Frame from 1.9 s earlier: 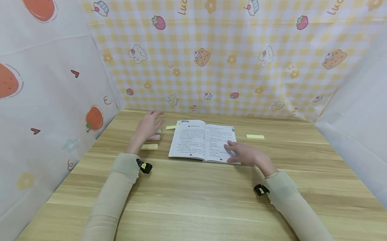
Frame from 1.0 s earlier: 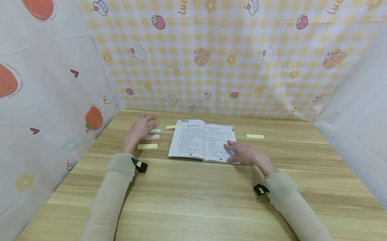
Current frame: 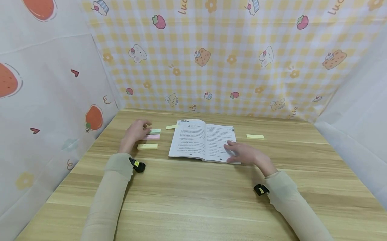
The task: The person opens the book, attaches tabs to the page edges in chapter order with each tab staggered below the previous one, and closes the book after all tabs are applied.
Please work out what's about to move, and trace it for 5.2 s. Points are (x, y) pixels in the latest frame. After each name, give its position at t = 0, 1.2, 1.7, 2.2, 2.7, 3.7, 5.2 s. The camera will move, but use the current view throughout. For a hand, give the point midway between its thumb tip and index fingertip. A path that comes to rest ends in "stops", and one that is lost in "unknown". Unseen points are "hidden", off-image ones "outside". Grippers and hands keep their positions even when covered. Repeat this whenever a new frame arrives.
green sticky tab pad: (154, 131) (152, 131) (153, 129) (153, 125) (157, 119) (167, 115) (188, 120)
left hand: (148, 127) (145, 130) (145, 130) (145, 127) (151, 121) (160, 118) (181, 122)

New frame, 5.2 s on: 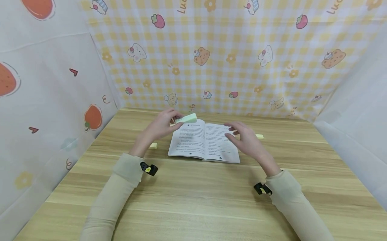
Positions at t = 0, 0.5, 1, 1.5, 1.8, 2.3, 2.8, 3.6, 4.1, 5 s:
green sticky tab pad: (187, 119) (194, 123) (201, 128) (206, 133) (208, 134) (209, 135) (209, 135) (205, 133) (202, 131) (203, 130)
single green sticky tab: hidden hidden hidden hidden hidden hidden hidden (210, 131) (212, 128) (223, 119)
left hand: (181, 121) (187, 126) (194, 131) (200, 136) (202, 137) (203, 138) (203, 138) (200, 133) (197, 129) (199, 129)
right hand: (223, 130) (220, 130) (218, 131) (213, 133) (212, 135) (212, 136) (212, 136) (213, 133) (216, 131) (228, 122)

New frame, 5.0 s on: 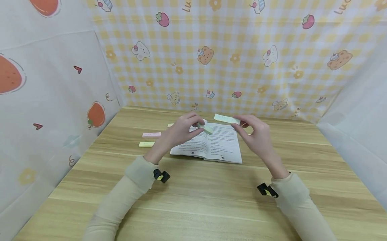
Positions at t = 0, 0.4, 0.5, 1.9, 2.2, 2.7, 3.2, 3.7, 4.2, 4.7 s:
green sticky tab pad: (206, 130) (213, 129) (214, 130) (247, 131) (251, 131) (258, 133) (263, 138) (264, 140) stops
single green sticky tab: (227, 119) (230, 117) (231, 117) (245, 110) stops
left hand: (202, 128) (209, 128) (210, 128) (243, 131) (246, 130) (254, 132) (259, 136) (261, 137) (259, 138) (256, 139)
right hand: (232, 122) (235, 120) (236, 120) (251, 113) stops

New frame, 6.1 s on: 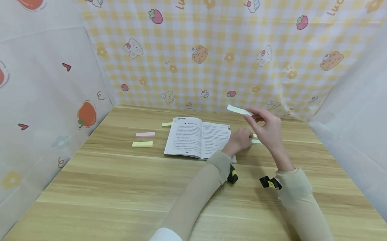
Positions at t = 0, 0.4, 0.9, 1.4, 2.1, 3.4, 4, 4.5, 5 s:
single green sticky tab: (239, 110) (240, 110) (241, 110) (242, 110) (243, 112) (243, 119) (241, 122) (238, 127) (237, 128)
left hand: (248, 142) (251, 139) (246, 137) (243, 135) (236, 133) (227, 132) stops
right hand: (245, 113) (246, 112) (246, 113) (247, 113) (247, 114) (246, 119) (244, 122) (242, 126) (240, 128)

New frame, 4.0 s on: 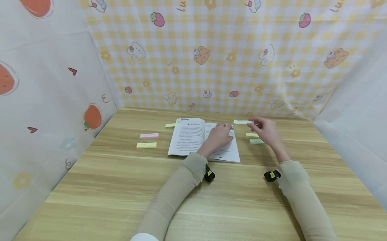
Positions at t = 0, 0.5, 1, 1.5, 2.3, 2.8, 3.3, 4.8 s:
single green sticky tab: (244, 122) (241, 127) (240, 128) (240, 130) (241, 133) (241, 133) (241, 133) (237, 134)
right hand: (247, 122) (245, 126) (243, 128) (242, 130) (243, 132) (243, 133) (242, 133) (232, 133)

